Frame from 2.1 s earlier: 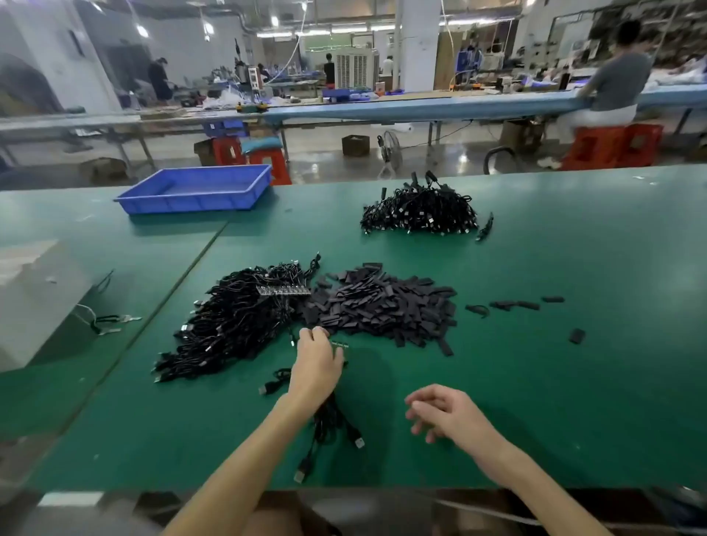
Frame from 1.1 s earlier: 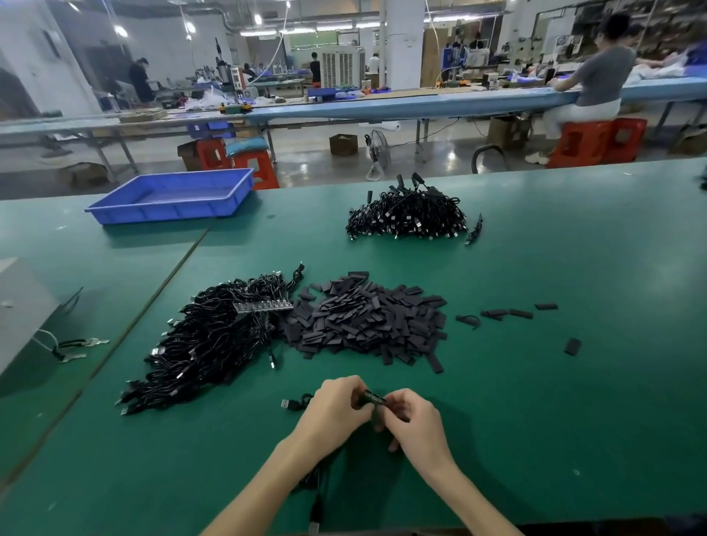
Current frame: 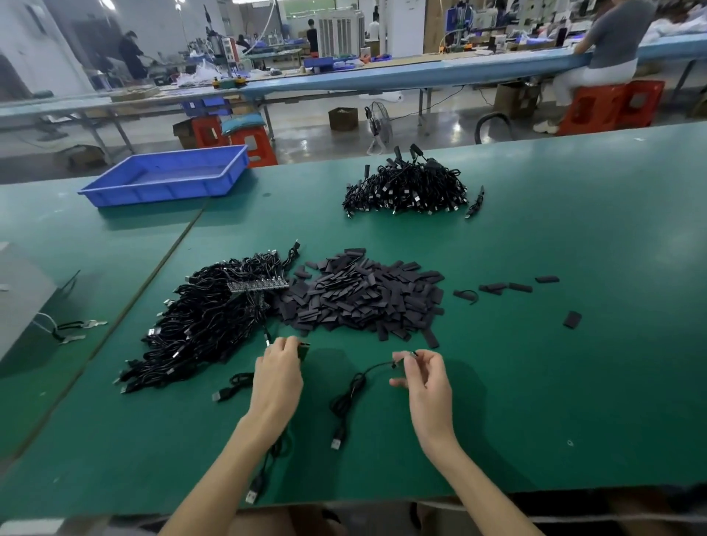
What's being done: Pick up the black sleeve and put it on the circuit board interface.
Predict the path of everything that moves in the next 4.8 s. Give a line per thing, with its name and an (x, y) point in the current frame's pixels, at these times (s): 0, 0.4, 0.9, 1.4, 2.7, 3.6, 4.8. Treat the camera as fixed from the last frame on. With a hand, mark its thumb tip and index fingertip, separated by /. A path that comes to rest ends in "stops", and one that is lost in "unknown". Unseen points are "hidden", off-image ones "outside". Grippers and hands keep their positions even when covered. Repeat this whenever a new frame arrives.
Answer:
black USB cable with circuit board: (348, 398) (406, 410) (427, 421) (426, 422) (429, 420) (442, 419) (444, 416)
black USB cable with circuit board: (241, 382) (253, 374) stops
black USB cable with circuit board: (274, 446) (270, 417) stops
flat black sleeve: hidden hidden hidden (399, 330) (393, 343) (392, 344) (386, 350)
left hand: (292, 359)/(299, 342) (345, 342)/(350, 333) (394, 327)/(383, 322) (394, 338)/(394, 330) (385, 348)/(388, 341) (389, 350)/(391, 344) (379, 334)/(383, 347)
right hand: (409, 357)/(405, 360) (435, 333)/(428, 337) (427, 335)/(420, 345) (418, 346)/(411, 343) (412, 344)/(404, 341) (411, 340)/(414, 348) (398, 353)/(398, 355)

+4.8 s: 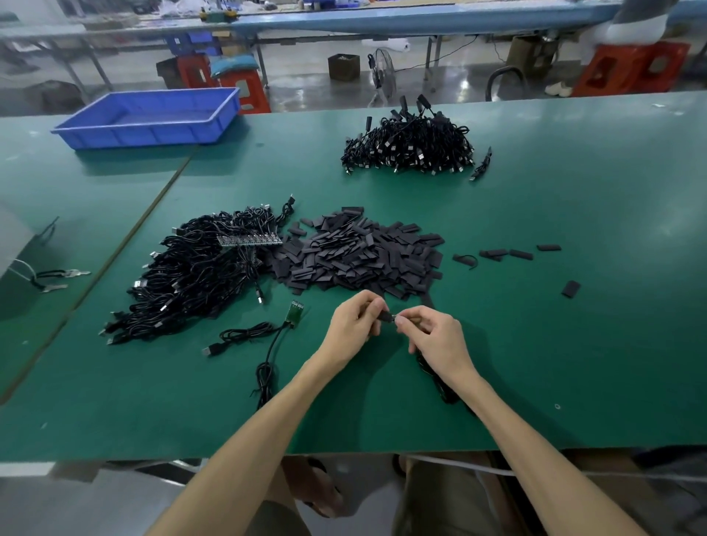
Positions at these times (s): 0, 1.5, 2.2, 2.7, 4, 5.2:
left hand: (379, 300)/(382, 313) (380, 322)/(385, 318) (374, 327)/(383, 318) (382, 324)/(391, 315) (378, 326)/(384, 314) (387, 324)/(395, 316)

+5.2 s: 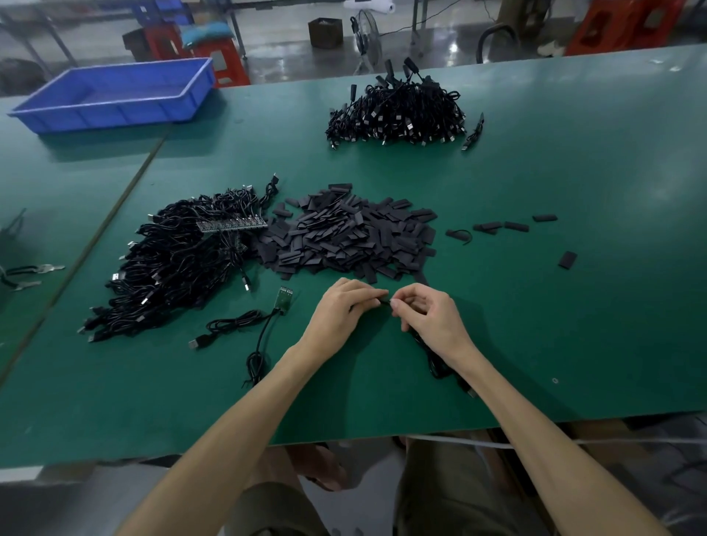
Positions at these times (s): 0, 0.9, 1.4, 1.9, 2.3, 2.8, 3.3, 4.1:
black USB cable with circuit board: (436, 361) (434, 361) (430, 356) (431, 356) (431, 356) (431, 357) (437, 340) (464, 306)
black USB cable with circuit board: (234, 323) (234, 323) (234, 323) (234, 323) (234, 323) (234, 323) (234, 323) (321, 345)
black USB cable with circuit board: (256, 366) (256, 366) (256, 366) (256, 366) (256, 366) (256, 366) (256, 366) (313, 384)
flat black sleeve: (384, 300) (384, 305) (380, 296) (380, 297) (382, 297) (380, 299) (423, 280) (453, 249)
left hand: (376, 301)/(385, 292) (375, 307)/(383, 299) (367, 295)/(373, 289) (368, 296)/(368, 295) (371, 297)/(378, 291) (370, 300)/(378, 292) (281, 273)/(280, 262) (354, 311)/(349, 306)
right hand: (392, 304)/(394, 306) (391, 307)/(397, 310) (392, 299)/(397, 303) (395, 297)/(398, 303) (396, 297)/(398, 301) (395, 299)/(396, 302) (431, 282)/(430, 279) (363, 312)/(365, 301)

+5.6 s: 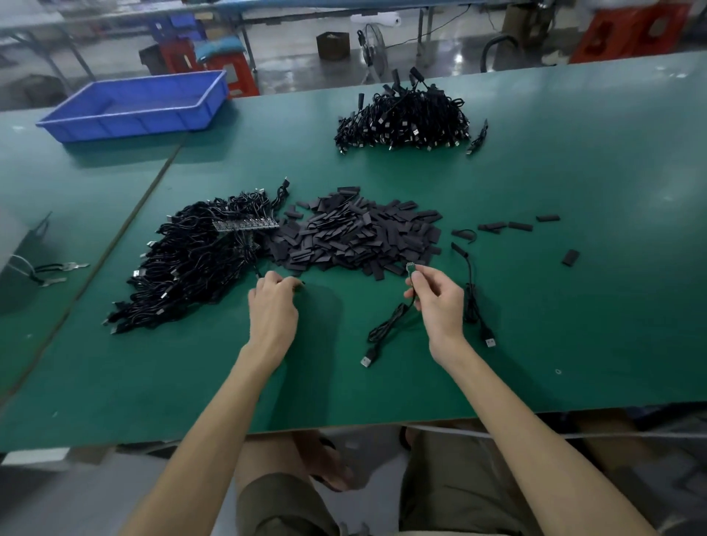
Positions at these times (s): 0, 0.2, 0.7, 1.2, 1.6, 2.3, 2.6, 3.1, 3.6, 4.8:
black USB cable with circuit board: (383, 328) (390, 341) (392, 341) (390, 346) (389, 348) (390, 343) (389, 346) (388, 345) (391, 349) (399, 349)
flat black sleeve: hidden hidden (361, 289) (363, 297) (378, 300) (380, 298) (382, 298) (372, 292) (366, 291) (379, 296)
left hand: (280, 298)/(291, 283) (322, 285)/(338, 259) (359, 301)/(372, 278) (370, 302)/(361, 297) (385, 303)/(380, 303) (377, 307)/(378, 290) (383, 306)/(380, 293) (376, 297)/(378, 294) (366, 297)/(367, 288) (373, 303)/(377, 291)
right hand: (417, 277)/(412, 269) (409, 287)/(400, 280) (406, 286)/(400, 282) (389, 300)/(392, 291) (386, 300)/(391, 287) (393, 294)/(395, 283) (390, 296)/(395, 286) (391, 293)/(392, 283) (394, 293)/(387, 288) (390, 299)/(391, 293)

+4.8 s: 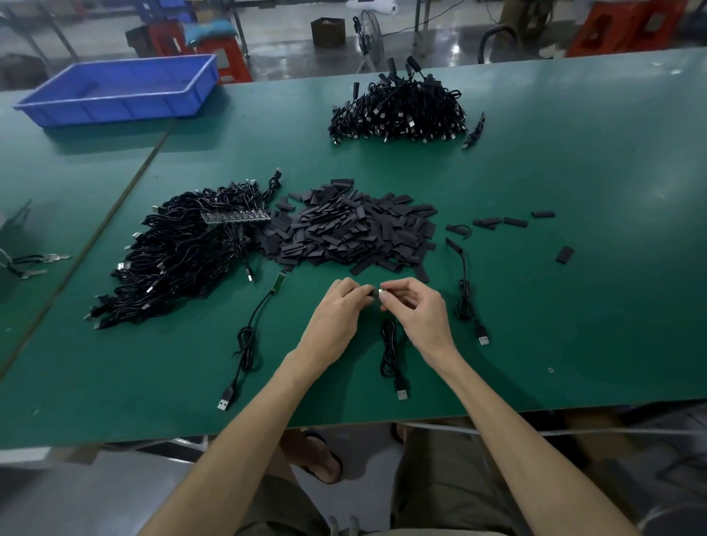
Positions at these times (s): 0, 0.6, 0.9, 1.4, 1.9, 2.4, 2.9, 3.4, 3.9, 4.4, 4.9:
black USB cable with circuit board: (390, 348) (398, 344) (401, 344) (404, 347) (408, 347) (416, 345) (407, 338) stops
left hand: (364, 299)/(369, 288) (356, 287)/(357, 310) (357, 288)/(356, 312) (357, 288)/(362, 302) (372, 303)/(373, 286) (371, 306)/(377, 287) (366, 301)/(366, 282) (366, 304)/(368, 290) (371, 301)/(374, 295) (363, 293)/(369, 294) (361, 296)/(368, 294)

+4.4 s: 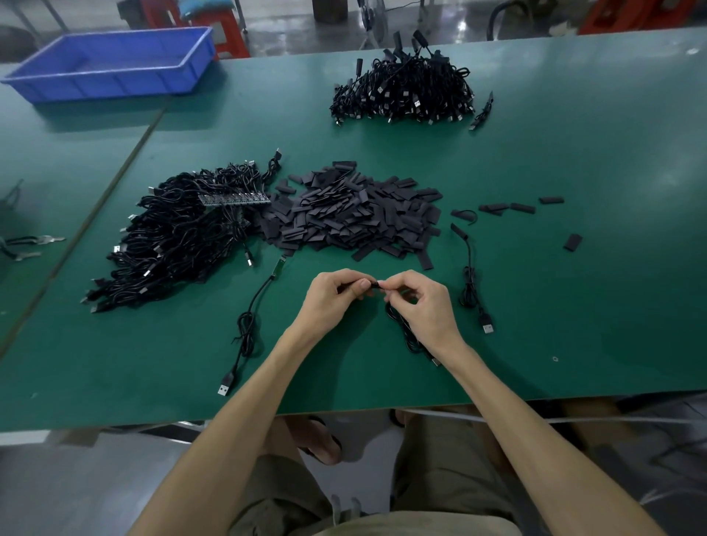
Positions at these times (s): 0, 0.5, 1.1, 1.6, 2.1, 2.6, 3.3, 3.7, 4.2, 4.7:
black USB cable with circuit board: (407, 329) (406, 331) (406, 332) (409, 328) (409, 328) (407, 331) (405, 334) (407, 337) (409, 336) (478, 276)
flat black sleeve: (368, 284) (369, 285) (371, 286) (375, 281) (377, 283) (374, 280) (367, 279) (367, 282) (368, 282) (450, 227)
left hand: (365, 281)/(371, 282) (363, 284)/(370, 282) (367, 285)/(373, 285) (362, 283)/(374, 273) (367, 287)/(375, 277) (362, 275)/(368, 272) (351, 267)/(363, 270) (353, 269)/(364, 272) (351, 270)/(361, 271) (277, 260)/(259, 260)
right hand: (393, 294)/(384, 289) (390, 294)/(382, 289) (389, 295)/(382, 289) (397, 289)/(389, 284) (395, 290)/(388, 285) (392, 292)/(385, 284) (390, 293)/(379, 279) (387, 294)/(379, 283) (387, 292)/(381, 282) (473, 236)/(469, 225)

